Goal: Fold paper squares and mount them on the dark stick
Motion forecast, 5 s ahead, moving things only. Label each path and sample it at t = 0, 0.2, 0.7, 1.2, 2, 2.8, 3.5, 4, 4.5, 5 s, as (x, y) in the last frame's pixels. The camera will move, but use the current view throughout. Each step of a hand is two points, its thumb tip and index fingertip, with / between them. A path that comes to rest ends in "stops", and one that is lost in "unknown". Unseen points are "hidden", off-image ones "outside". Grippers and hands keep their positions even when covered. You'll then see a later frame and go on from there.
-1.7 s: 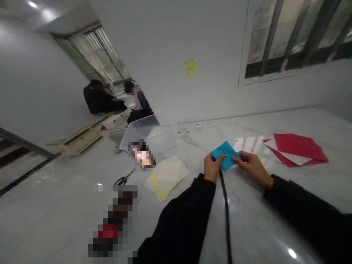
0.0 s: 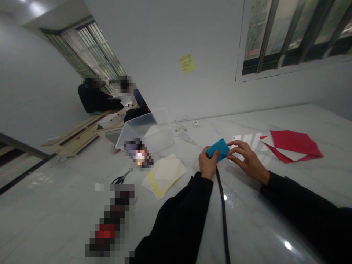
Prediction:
blue paper square: (218, 150) (212, 149) (220, 151) (229, 150) (231, 149) (232, 151) (233, 151) (229, 149) (230, 152) (232, 150)
left hand: (218, 152)/(216, 151) (211, 147)/(209, 147) (214, 147)/(216, 147) (229, 159)/(226, 153) (221, 150)/(222, 151) (225, 155)/(222, 152) (228, 156)/(228, 154) (217, 151)/(213, 147) (220, 153)/(218, 144) (221, 153)/(217, 153)
right hand: (229, 157)/(228, 156) (234, 152)/(233, 153) (230, 142)/(229, 144) (236, 154)/(233, 154) (233, 157)/(234, 164) (238, 151)/(239, 161) (233, 155)/(244, 137) (241, 149)/(240, 152) (240, 154)/(234, 147) (241, 151)/(238, 148)

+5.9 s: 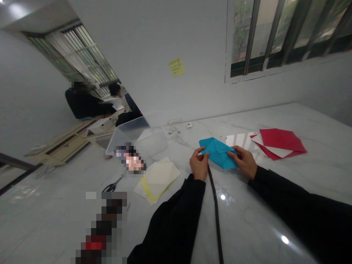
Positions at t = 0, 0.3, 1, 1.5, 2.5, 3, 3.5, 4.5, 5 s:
blue paper square: (219, 153) (221, 154) (220, 152) (219, 153) (216, 162) (212, 158) (177, 158) (159, 177) (159, 177)
left hand: (209, 152)/(206, 148) (207, 150)/(211, 154) (213, 155)/(209, 146) (212, 154)/(208, 146) (208, 153)/(208, 152) (203, 148)/(209, 150) (169, 155)/(169, 145) (216, 161)/(212, 171) (211, 165)/(206, 175)
right hand: (228, 153)/(227, 152) (228, 154)/(229, 153) (231, 151)/(228, 144) (231, 155)/(224, 149) (226, 158)/(222, 153) (226, 161)/(221, 155) (225, 165)/(219, 159) (234, 153)/(227, 149) (261, 144)/(263, 138)

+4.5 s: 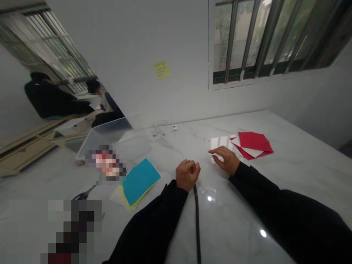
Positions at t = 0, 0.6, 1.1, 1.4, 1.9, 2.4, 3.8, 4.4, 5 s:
red paper square: (253, 142) (253, 142) (251, 146) (250, 144) (217, 145) (204, 175) (197, 168) (193, 171) (195, 170)
left hand: (198, 165)/(194, 174) (194, 168)/(189, 179) (195, 168)/(189, 178) (195, 168)/(189, 178) (196, 167)/(195, 166) (202, 171)/(201, 165) (198, 167)/(199, 164) (198, 168)/(195, 166) (199, 168)/(196, 166)
right hand: (215, 156)/(209, 153) (239, 147)/(241, 142) (241, 149)/(242, 144) (244, 146)/(243, 144) (235, 146)/(230, 143) (213, 159)/(213, 157) (210, 165)/(211, 163) (212, 164)/(210, 172) (207, 169)/(205, 169)

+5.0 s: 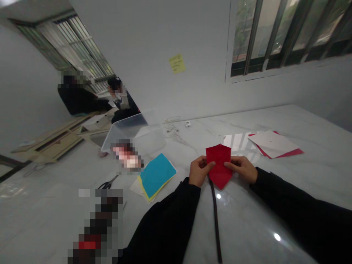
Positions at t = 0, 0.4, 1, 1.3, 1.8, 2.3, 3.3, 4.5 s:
red paper square: (219, 165) (220, 168) (222, 170) (222, 170) (226, 164) (229, 158) (221, 163) (220, 162)
left hand: (216, 163)/(213, 161) (218, 164)/(215, 164) (221, 168)/(216, 165) (221, 168)/(217, 164) (216, 163)/(208, 148) (227, 175)/(228, 170) (222, 166)/(214, 158) (217, 162)/(217, 161)
right hand: (225, 164)/(221, 165) (225, 163)/(222, 165) (224, 167)/(223, 170) (224, 167)/(222, 168) (226, 161)/(225, 163) (228, 158)/(226, 158) (223, 167)/(229, 175) (229, 157)/(225, 162)

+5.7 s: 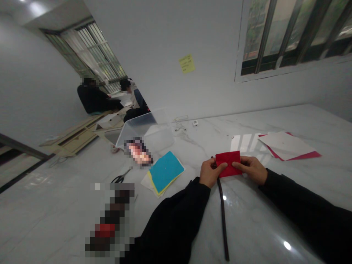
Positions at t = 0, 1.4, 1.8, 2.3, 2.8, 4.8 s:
red paper square: (229, 164) (231, 167) (233, 170) (228, 165) (223, 160) (218, 158)
left hand: (228, 164)/(227, 161) (230, 166)/(229, 162) (233, 170)/(232, 166) (228, 164)/(227, 163) (223, 159)/(222, 161) (217, 157)/(218, 159)
right hand: (233, 164)/(227, 161) (232, 165)/(228, 163) (238, 157)/(236, 166) (234, 164)/(233, 174) (232, 166)/(230, 178) unknown

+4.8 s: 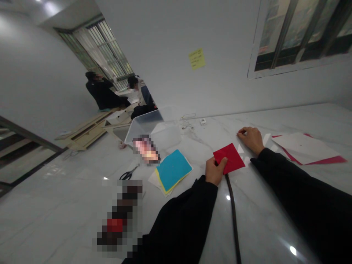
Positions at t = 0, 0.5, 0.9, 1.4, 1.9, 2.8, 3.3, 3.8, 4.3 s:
red paper square: (229, 158) (229, 159) (229, 158) (231, 159) (230, 159) (233, 162) (233, 163) (234, 163) (236, 164)
left hand: (228, 157)/(228, 159) (228, 157)/(228, 159) (228, 157)/(228, 158) (229, 158)/(229, 159) (231, 159)/(231, 159) (233, 162)/(235, 161) (235, 162)/(236, 160) stops

